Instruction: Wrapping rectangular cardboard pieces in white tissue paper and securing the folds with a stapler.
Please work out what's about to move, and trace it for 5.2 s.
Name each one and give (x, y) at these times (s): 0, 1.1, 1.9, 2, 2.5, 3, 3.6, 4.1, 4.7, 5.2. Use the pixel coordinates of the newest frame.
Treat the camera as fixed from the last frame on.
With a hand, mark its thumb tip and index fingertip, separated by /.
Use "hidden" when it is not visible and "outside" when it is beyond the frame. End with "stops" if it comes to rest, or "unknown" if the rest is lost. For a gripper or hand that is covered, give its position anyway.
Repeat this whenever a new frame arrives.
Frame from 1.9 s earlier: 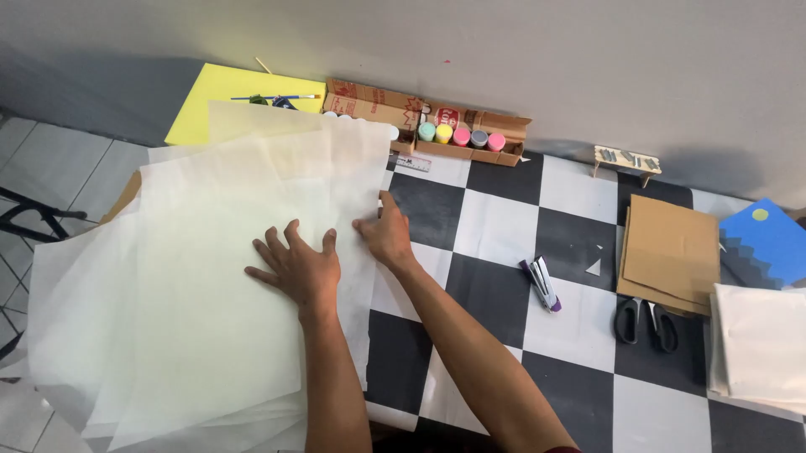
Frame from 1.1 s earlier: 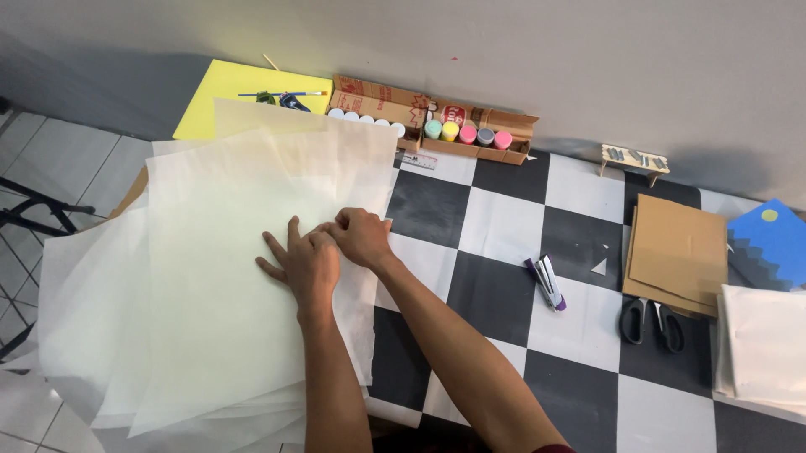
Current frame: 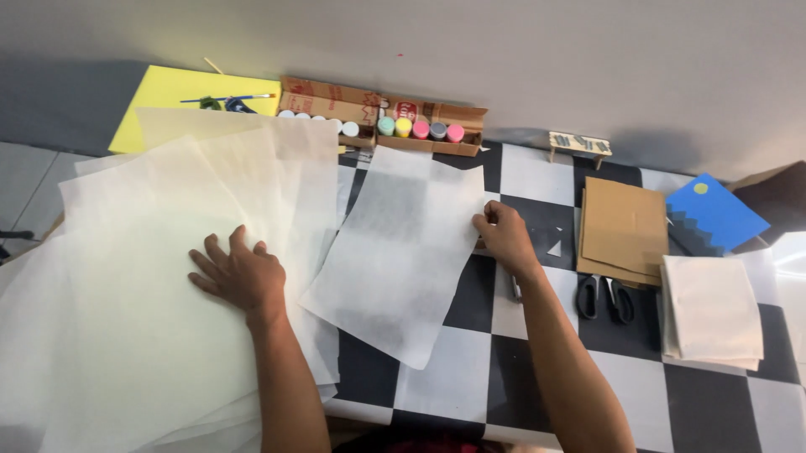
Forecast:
white tissue paper sheet: (397, 252) (486, 244) (482, 253) (482, 253) (482, 253) (482, 253) (482, 253) (482, 253) (458, 255) (453, 256)
brown rectangular cardboard piece: (625, 225) (619, 224) (628, 219) (629, 218) (506, 217) (464, 243) (474, 246) (492, 248) (490, 232) (490, 232)
left hand: (257, 246)/(240, 234) (431, 260)/(430, 235) (431, 260)/(430, 235) (431, 260)/(430, 235) (407, 260)/(419, 236) (405, 247)/(408, 228) (415, 250)/(412, 235) (440, 274)/(437, 252) stops
right hand: (475, 220)/(478, 226) (595, 227)/(624, 215) (632, 212)/(675, 210) (643, 206)/(674, 209) (537, 214)/(535, 209) (486, 231)/(493, 233) (490, 239)/(500, 230) (498, 195)/(502, 184) (456, 193)/(451, 162) (438, 303)/(445, 293)

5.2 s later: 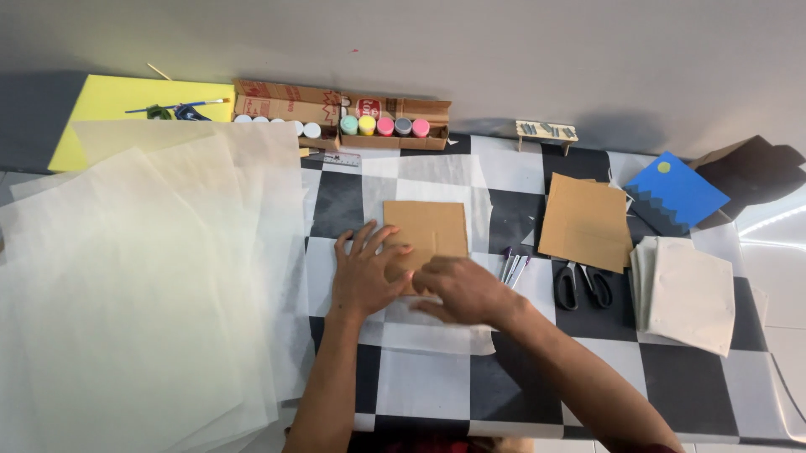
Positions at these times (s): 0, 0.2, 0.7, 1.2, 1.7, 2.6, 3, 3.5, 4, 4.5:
white tissue paper sheet: (426, 254) (427, 254) (424, 254) (423, 256) (425, 254) (428, 250) (432, 244) (429, 244) (415, 218) (409, 211)
brown rectangular cardboard piece: (426, 244) (426, 244) (426, 244) (426, 244) (426, 244) (426, 244) (426, 244) (455, 223) (427, 182) (413, 172)
purple and silver stapler: (511, 269) (511, 269) (511, 269) (511, 269) (511, 269) (511, 269) (511, 269) (511, 269) (514, 276) (463, 282)
left hand: (411, 275)/(410, 251) (411, 275)/(410, 251) (407, 248)/(409, 241) (402, 264)/(398, 251) (399, 263)/(398, 253) (413, 263)/(410, 266) (409, 294)/(409, 319) (420, 269)/(403, 267) (408, 241)/(398, 243) (400, 231)/(386, 229)
right hand: (412, 304)/(419, 293) (420, 370)/(423, 335) (447, 270)/(436, 266) (427, 251)/(431, 247) (429, 299)/(427, 295) (433, 297)/(439, 304) (449, 284)/(451, 295) (437, 293)/(440, 296) (492, 260)/(532, 274) (449, 277)/(449, 264)

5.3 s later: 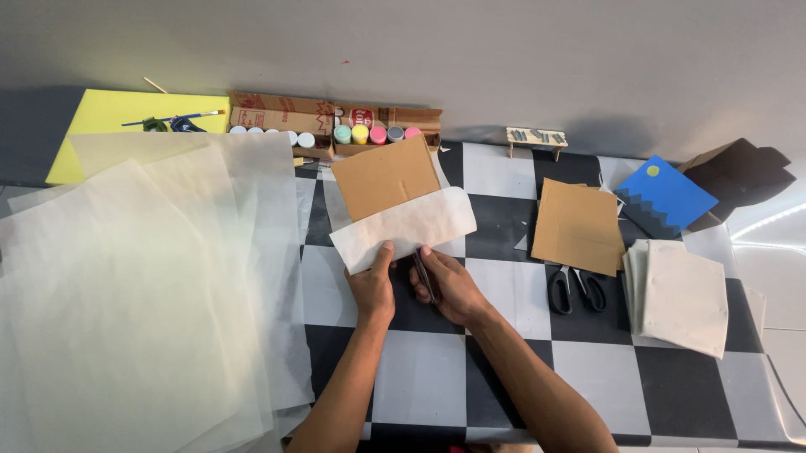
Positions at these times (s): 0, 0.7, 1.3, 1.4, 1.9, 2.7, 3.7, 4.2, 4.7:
white tissue paper sheet: (399, 215) (405, 220) (405, 223) (406, 223) (404, 222) (408, 248) (397, 258) (397, 247) (394, 244)
brown rectangular cardboard piece: (387, 180) (397, 184) (395, 186) (396, 186) (393, 185) (432, 220) (412, 242) (398, 239) (387, 219)
purple and silver stapler: (426, 274) (425, 269) (425, 270) (425, 272) (433, 272) (504, 237) (513, 247) (519, 253) (519, 253)
left hand: (393, 238)/(382, 237) (400, 244)/(389, 244) (402, 245)/(393, 245) (401, 245)/(393, 246) (396, 243)/(384, 244) (388, 243)/(381, 239) (360, 259)/(361, 251) (365, 246)/(365, 239) (393, 237)/(365, 227)
right hand: (424, 246)/(408, 260) (415, 239)/(405, 269) (416, 244)/(407, 265) (416, 245)/(410, 262) (422, 245)/(418, 270) (495, 243)/(515, 222) (469, 231)/(489, 242) (430, 270)/(432, 265) (415, 284)/(419, 281)

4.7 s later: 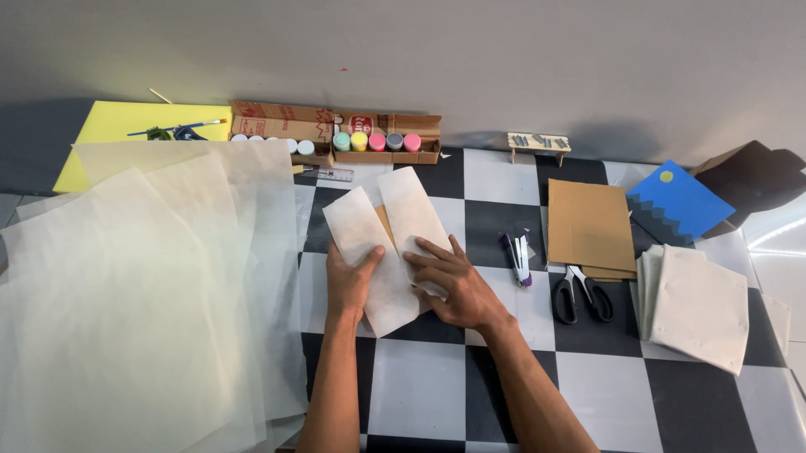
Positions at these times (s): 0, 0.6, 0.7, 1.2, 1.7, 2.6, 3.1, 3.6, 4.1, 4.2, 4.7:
white tissue paper sheet: (390, 249) (392, 245) (391, 246) (403, 250) (410, 255) (419, 270) (421, 278) stops
brown rectangular cardboard piece: (384, 224) (385, 221) (384, 222) (392, 224) (398, 228) (415, 240) (419, 244) stops
purple and silver stapler: (519, 258) (519, 258) (519, 258) (519, 258) (519, 258) (481, 275) (474, 286) (462, 286) (453, 285) stops
left hand: (388, 241)/(361, 231) (386, 245)/(328, 217) (398, 245)/(326, 215) (409, 254)/(327, 212) (414, 258)/(336, 207) (421, 276)/(359, 205) (423, 278)/(366, 204) (425, 281)/(368, 204) (423, 281)/(366, 204) stops
right hand: (412, 290)/(416, 287) (435, 272)/(409, 245) (434, 274)/(404, 246) (474, 239)/(473, 212) (445, 247)/(444, 248) (480, 271)/(473, 294) (463, 286)/(470, 305) (457, 292)/(471, 304) (452, 291)/(472, 301) (452, 290)/(471, 299) (451, 298)/(462, 306)

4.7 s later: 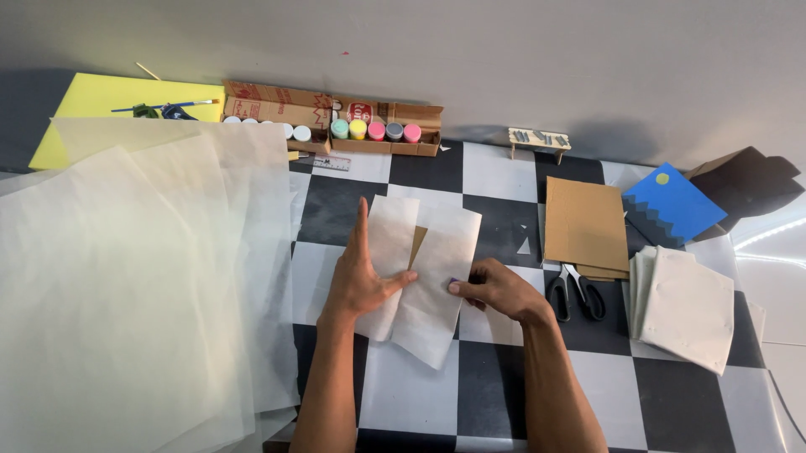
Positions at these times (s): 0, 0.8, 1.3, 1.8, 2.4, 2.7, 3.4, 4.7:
white tissue paper sheet: (418, 274) (409, 255) (411, 252) (436, 253) (430, 258) (424, 271) (427, 304) (426, 296)
brown rectangular cardboard piece: (417, 240) (402, 225) (405, 223) (425, 220) (419, 225) (423, 242) (427, 264) (419, 268)
purple and silver stapler: (455, 286) (496, 244) (529, 243) stops
left hand: (419, 275)/(361, 193) (410, 258)/(340, 193) (421, 258)/(341, 203) (374, 276)/(400, 223) (371, 237)/(378, 237) (385, 239)/(369, 213) (405, 252)/(402, 257) (430, 248)/(432, 243)
right hand: (448, 293)/(460, 302) (476, 249)/(498, 230) (445, 250)/(445, 237) (478, 238)/(480, 239) (478, 248)/(470, 241) (471, 262)/(473, 227) (467, 256)/(466, 258) (462, 251)/(462, 243)

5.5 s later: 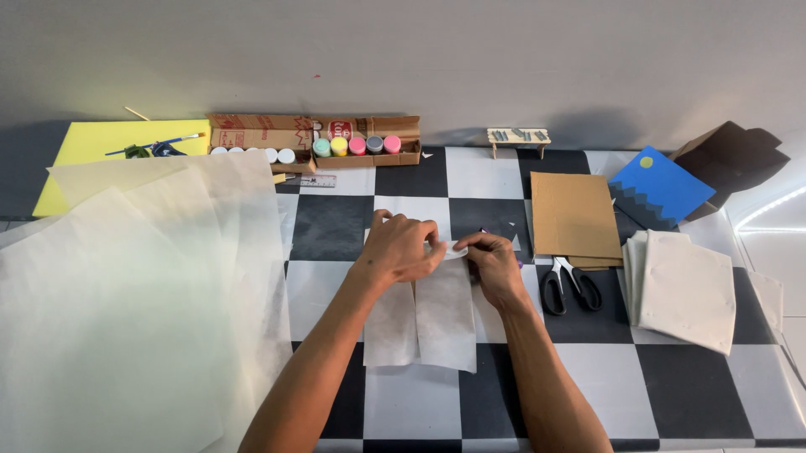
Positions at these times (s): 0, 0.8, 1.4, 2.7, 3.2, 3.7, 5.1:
left hand: (435, 248)/(428, 254) (439, 251)/(424, 253) (388, 253)/(384, 223) (382, 258)/(382, 261) (385, 256)/(386, 269) (404, 260)/(399, 250) (380, 250)/(370, 249)
right hand: (460, 255)/(457, 246) (462, 245)/(454, 246) (464, 244)/(457, 247) (460, 247)/(454, 250) (457, 248)/(451, 252) (465, 239)/(458, 242) (467, 235)/(462, 237)

